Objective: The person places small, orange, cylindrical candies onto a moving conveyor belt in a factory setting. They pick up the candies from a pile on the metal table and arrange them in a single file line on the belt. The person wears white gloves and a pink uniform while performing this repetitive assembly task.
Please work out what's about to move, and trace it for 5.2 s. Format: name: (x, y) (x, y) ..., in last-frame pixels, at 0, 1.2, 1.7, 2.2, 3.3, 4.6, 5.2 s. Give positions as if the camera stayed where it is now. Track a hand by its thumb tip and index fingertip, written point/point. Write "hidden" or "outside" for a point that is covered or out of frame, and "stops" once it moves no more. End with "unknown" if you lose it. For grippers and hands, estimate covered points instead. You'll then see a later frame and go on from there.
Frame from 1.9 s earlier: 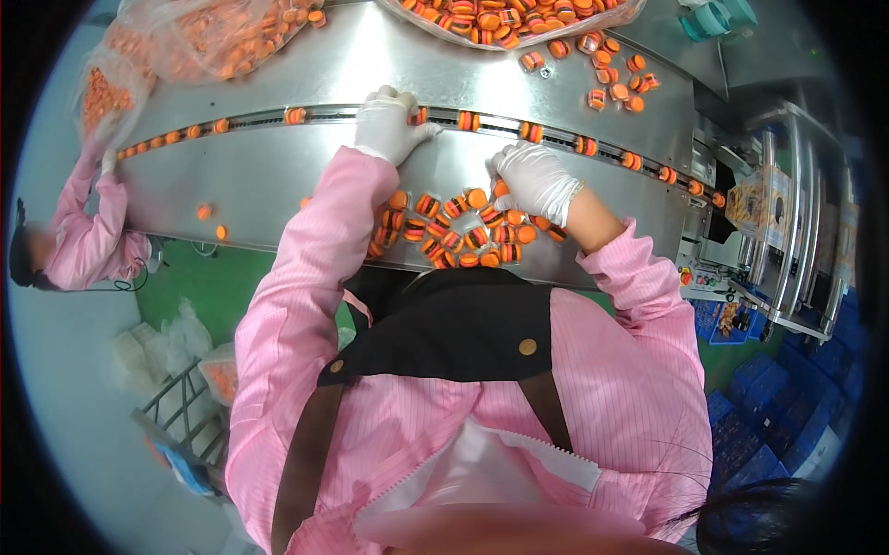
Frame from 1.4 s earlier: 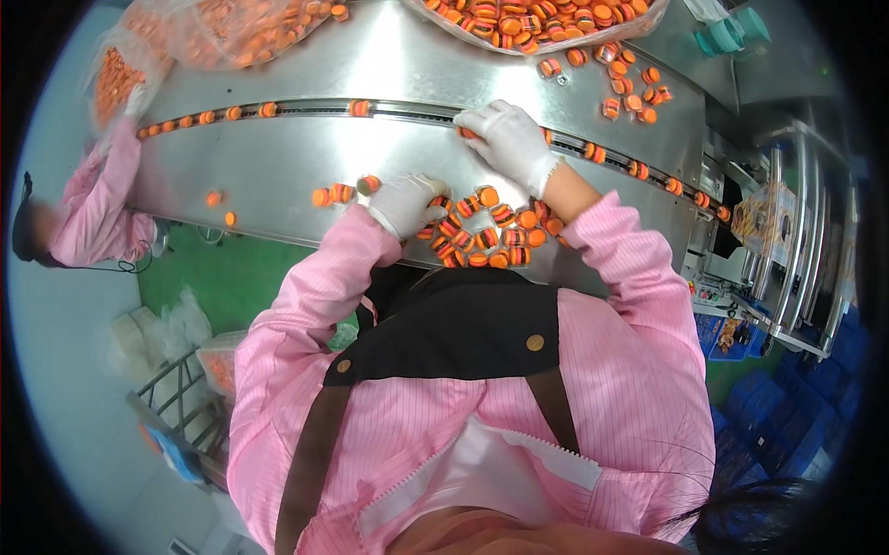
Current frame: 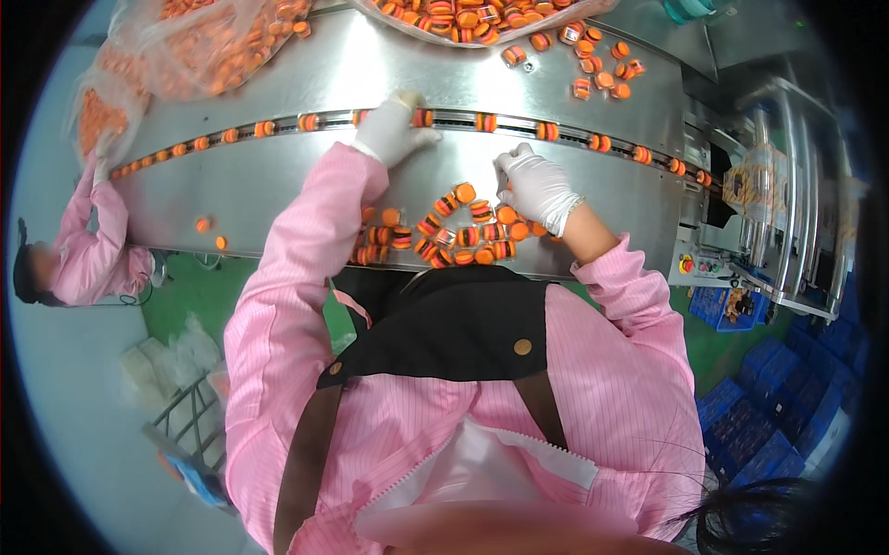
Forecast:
orange striped burger candy: hidden (557, 186) (535, 188) (532, 190) (562, 193) stops
left hand: (432, 133)/(421, 108) (432, 193)/(416, 180) (428, 194)/(410, 181) (423, 196)/(405, 184) (419, 193)/(404, 171) (422, 186)/(410, 170) (424, 185)/(411, 166)
right hand: (508, 186)/(505, 171) (550, 184)/(550, 174) (524, 191)/(528, 177) (523, 191)/(527, 179) (556, 186)/(561, 167) (587, 360)/(583, 362) (581, 366)/(578, 366)

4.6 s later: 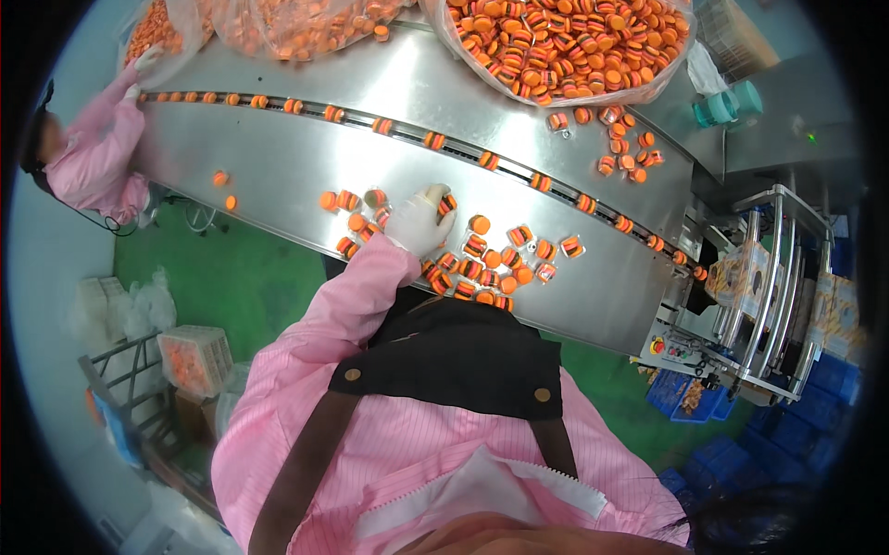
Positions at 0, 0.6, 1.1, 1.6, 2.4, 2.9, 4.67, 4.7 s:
orange striped burger candy: (446, 204) (447, 203) (447, 204) (444, 205) (445, 202) (440, 185) hidden hidden
left hand: (451, 212)/(444, 194) (453, 211)/(446, 191) (452, 212)/(444, 196) (451, 217)/(447, 195) (449, 213)/(450, 193) (447, 198)/(451, 185) (391, 54)/(372, 49) (391, 45)/(371, 43)
right hand: (553, 411)/(548, 414) (546, 415)/(542, 415) (597, 341)/(595, 343) (562, 241)/(567, 227) (569, 238)/(580, 221) (570, 237)/(580, 221) (570, 246)/(579, 229) (570, 247)/(579, 230)

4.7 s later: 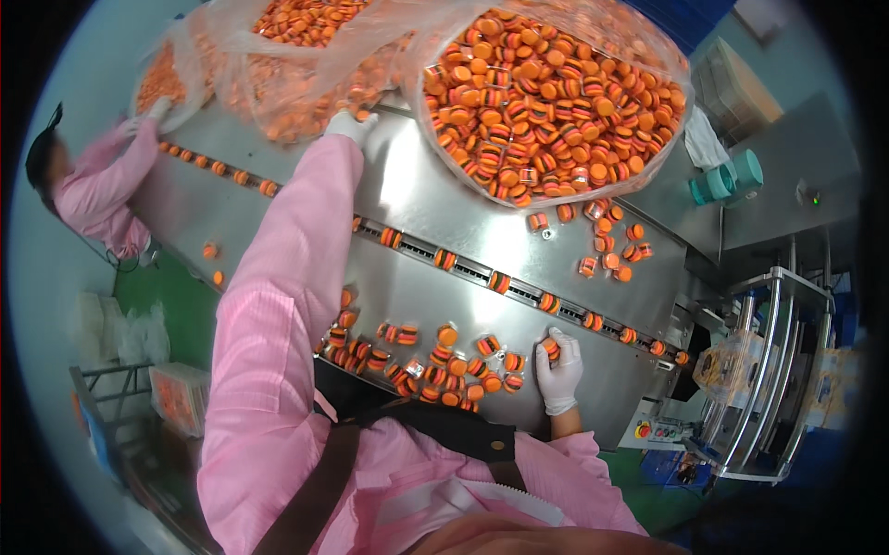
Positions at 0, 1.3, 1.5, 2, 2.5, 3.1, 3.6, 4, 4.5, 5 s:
orange striped burger candy: hidden hidden hidden hidden (435, 243) (408, 287) (409, 287) (412, 277) (414, 284) hidden
left hand: (372, 123)/(353, 118) (461, 165)/(438, 127) (473, 116)/(451, 81) (470, 89)/(459, 72) (447, 259)/(442, 242) (403, 302)/(427, 279) (405, 275)/(395, 260) (419, 292)/(421, 276) (419, 280)/(422, 279) (429, 283)/(427, 271)

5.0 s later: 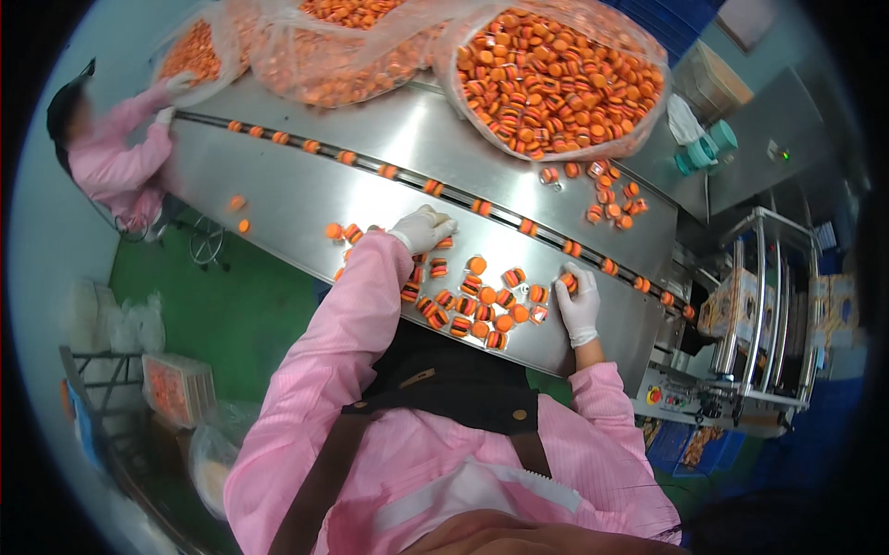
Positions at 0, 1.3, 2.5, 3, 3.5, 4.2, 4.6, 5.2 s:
orange striped burger candy: hidden (431, 216) (381, 157) (386, 170) (386, 170) hidden hidden hidden
orange striped burger candy: hidden hidden hidden hidden (385, 189) (526, 220) stops
orange striped burger candy: hidden hidden hidden hidden hidden (423, 257) (422, 213) (482, 199)
left hand: (453, 230)/(449, 225) (439, 223)/(445, 211) (383, 157)/(386, 150) (378, 161)/(368, 159) (383, 205)/(377, 203) (416, 257)/(404, 247) (416, 208)/(416, 206) (424, 258)/(449, 257)

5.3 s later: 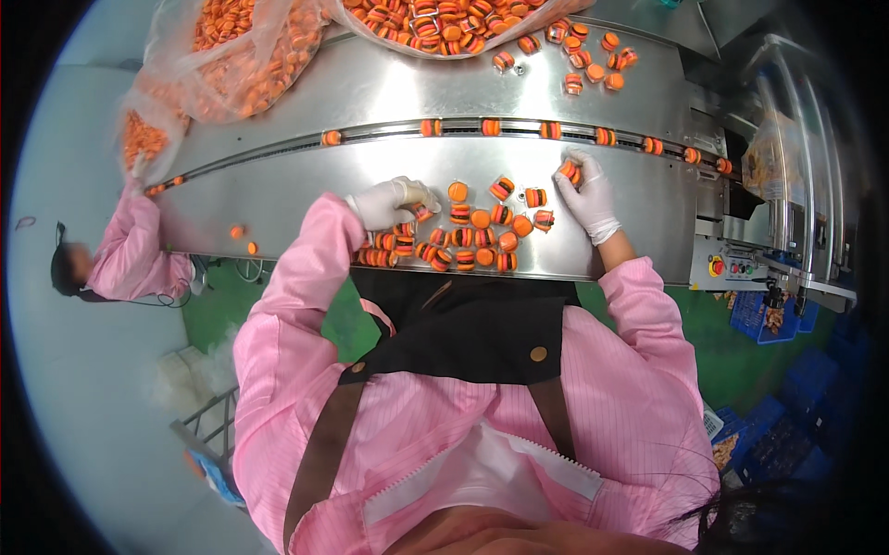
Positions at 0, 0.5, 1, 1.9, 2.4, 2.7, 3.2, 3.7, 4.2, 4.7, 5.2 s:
orange striped burger candy: (571, 172) (571, 168) (530, 128) hidden hidden hidden hidden hidden hidden hidden hidden
orange striped burger candy: (422, 211) (342, 133) (373, 131) (373, 131) hidden hidden hidden hidden hidden hidden hidden
orange striped burger candy: (501, 187) (501, 187) (501, 187) (479, 151) (481, 128) (487, 128) (487, 128) hidden hidden hidden hidden
orange striped burger candy: hidden (459, 215) (459, 215) (459, 215) (459, 213) (427, 183) (389, 131) (406, 128) (406, 128) hidden hidden
orange striped burger candy: hidden hidden hidden (483, 222) (483, 222) (475, 219) (452, 133) (427, 108) (427, 108) hidden hidden
orange striped burger candy: hidden hidden hidden hidden hidden hidden (403, 230) (397, 226) (394, 179) (347, 139) hidden
orange striped burger candy: hidden hidden hidden hidden hidden hidden hidden hidden (435, 189) (456, 123) (488, 124)
left hand: (407, 221)/(431, 211) (347, 137)/(344, 127) (428, 158)/(447, 145) (380, 133)/(378, 127) (462, 228)/(471, 209) (435, 192)/(441, 183) (387, 140)/(379, 129) (393, 240)/(409, 219) (391, 190)/(395, 172) (348, 148)/(345, 135) (361, 155)/(356, 140)
right hand: (558, 175)/(568, 155) (561, 173)/(575, 164) (525, 135)/(534, 127) (476, 164)/(470, 154) (478, 132)/(491, 120) (473, 238)/(486, 213) (464, 143)/(474, 139) (464, 189)/(468, 168) (438, 192)/(439, 185) (457, 130)/(459, 117) (505, 211)/(502, 183)

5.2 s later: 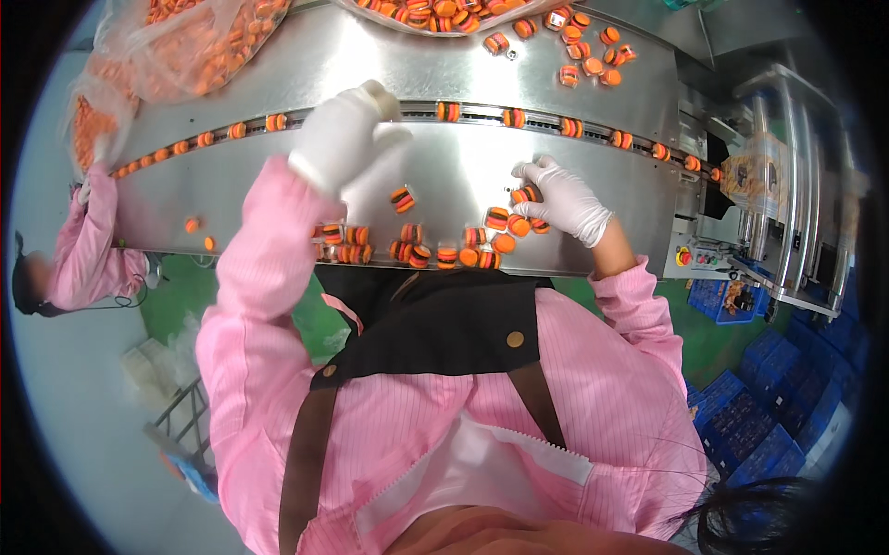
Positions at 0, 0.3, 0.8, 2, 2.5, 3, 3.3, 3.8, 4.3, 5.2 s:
orange striped burger candy: (528, 194) (531, 190) (555, 184) (571, 178) (531, 205) (496, 236) (490, 219) (477, 188) (514, 167) (505, 170)
left hand: (395, 141)/(388, 122) (486, 430)/(463, 429) (502, 494)/(473, 526) (353, 251)/(327, 191) (389, 225)/(386, 185) (397, 249)/(389, 191) (394, 264)/(396, 212) (291, 176)/(274, 156) (276, 180)/(279, 172) (232, 172)/(236, 166)
right hand: (524, 205)/(521, 178) (522, 200)/(526, 180) (548, 192)/(550, 175) (564, 186)/(573, 165) (524, 213)/(533, 188) (489, 247)/(487, 219) (439, 269)/(425, 249) (464, 201)/(478, 166) (501, 175)/(516, 145) (492, 179)/(503, 152)

